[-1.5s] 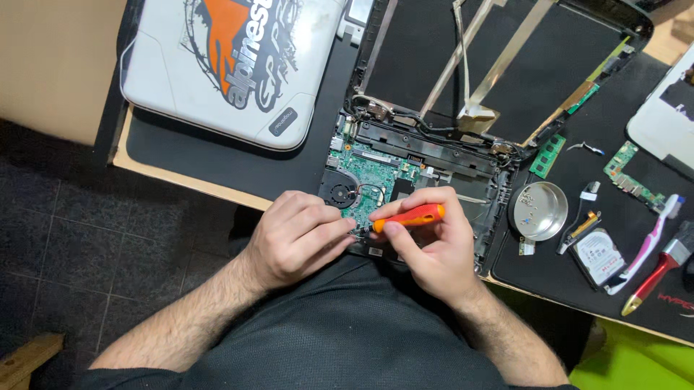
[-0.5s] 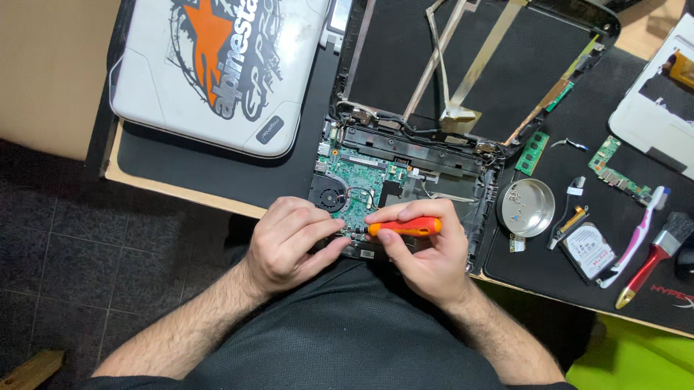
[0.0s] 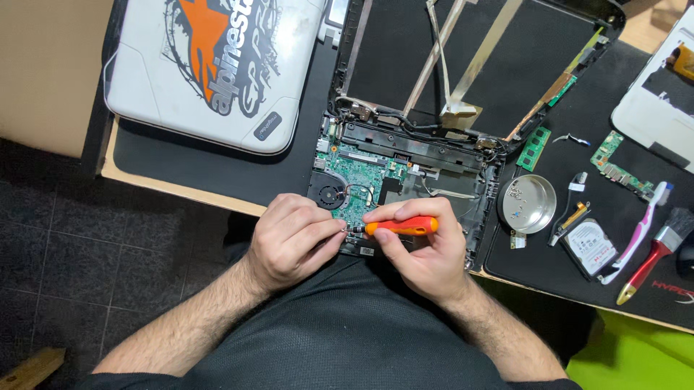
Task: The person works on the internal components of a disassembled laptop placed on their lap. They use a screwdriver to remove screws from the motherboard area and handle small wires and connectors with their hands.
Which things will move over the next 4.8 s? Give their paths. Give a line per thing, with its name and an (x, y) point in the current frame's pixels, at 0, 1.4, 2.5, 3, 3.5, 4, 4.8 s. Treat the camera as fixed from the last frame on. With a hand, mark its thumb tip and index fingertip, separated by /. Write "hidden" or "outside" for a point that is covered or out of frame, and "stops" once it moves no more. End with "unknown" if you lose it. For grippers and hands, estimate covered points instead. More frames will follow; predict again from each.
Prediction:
orange and red screwdriver: (400, 226) (367, 236) hidden (345, 236) (342, 236) (339, 236) (343, 230)
left hand: (344, 227)/(343, 228) (330, 252)/(319, 232) stops
right hand: (374, 229)/(397, 218) (345, 235)/(361, 228) (329, 238)/(355, 253) (330, 249)/(338, 233) (344, 242)/(362, 250) (334, 253)/(364, 245) (336, 239)/(376, 238)

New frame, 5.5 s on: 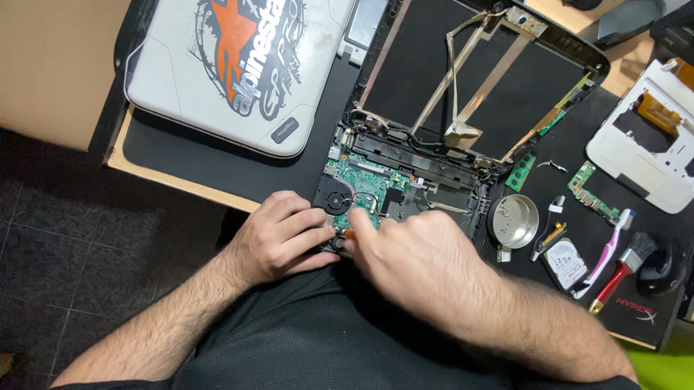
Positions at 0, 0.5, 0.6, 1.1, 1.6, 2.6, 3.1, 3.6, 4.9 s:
orange and red screwdriver: (351, 233) (353, 233) (353, 235) (350, 237) hidden hidden (496, 263) (505, 263) (414, 187)
left hand: (340, 257)/(330, 231) (341, 258)/(330, 231) (340, 258)/(330, 232) (341, 256)/(331, 232) (340, 255)/(330, 232) (341, 257)/(333, 233) (353, 236)/(347, 215) (364, 218)/(366, 187) (401, 214)/(400, 183)
right hand: (347, 242)/(373, 239) (343, 244)/(384, 245) (346, 252)/(374, 238) (354, 250)/(374, 247) (359, 238)/(368, 253) (368, 234)/(374, 243) (475, 264)/(486, 255) (517, 262)/(492, 258) (413, 186)/(411, 182)

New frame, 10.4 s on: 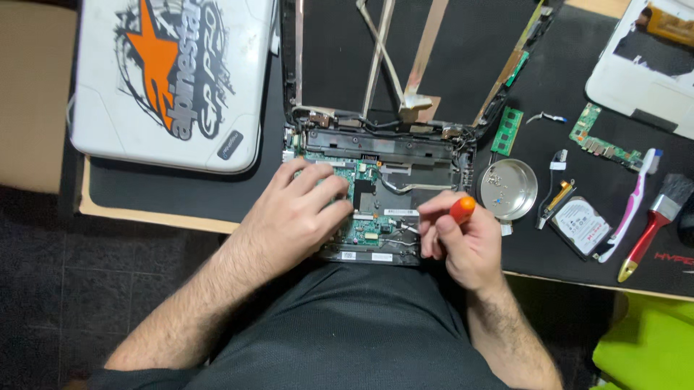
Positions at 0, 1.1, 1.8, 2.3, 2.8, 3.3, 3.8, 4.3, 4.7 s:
orange and red screwdriver: (459, 211) (439, 222) (440, 225) (436, 236) (387, 240) (383, 242) (390, 246) (390, 248) (395, 254)
left hand: (347, 203)/(343, 205) (352, 196)/(342, 203) (344, 218)/(337, 224) (343, 221)/(329, 220) (342, 229)/(327, 225) (340, 227)/(325, 224) (340, 226)/(330, 224) (339, 226)/(338, 214) (344, 224)/(350, 199)
right hand: (444, 218)/(423, 212) (420, 220)/(413, 220) (419, 223)/(412, 222) (414, 246)/(404, 224) (367, 242)/(382, 231) (362, 240)/(377, 236) (368, 244)/(386, 243) (367, 244)/(385, 244) (373, 248)/(392, 250)

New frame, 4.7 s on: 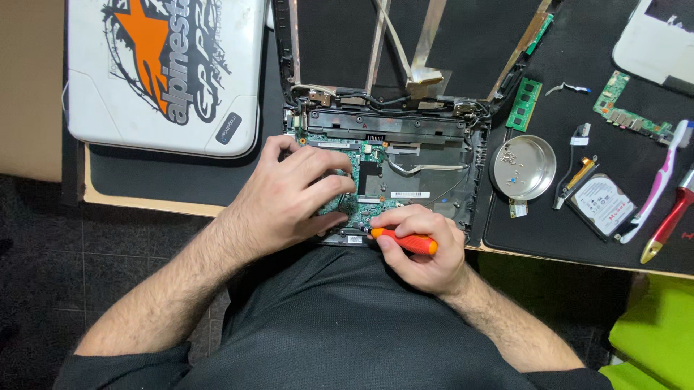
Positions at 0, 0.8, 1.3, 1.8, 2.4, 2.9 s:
orange and red screwdriver: (401, 241) (401, 245) (404, 236) (360, 143) (348, 122) (349, 123)
left hand: (348, 209)/(353, 184) (359, 244)/(347, 187) (303, 147)/(287, 114) (291, 120)/(287, 123) (294, 118)/(293, 121) (289, 125)/(269, 66)
right hand: (377, 234)/(398, 236) (378, 238)/(395, 238) (379, 237)/(383, 232) (334, 147)/(338, 138) (327, 124)/(329, 119) (327, 125)/(329, 116)

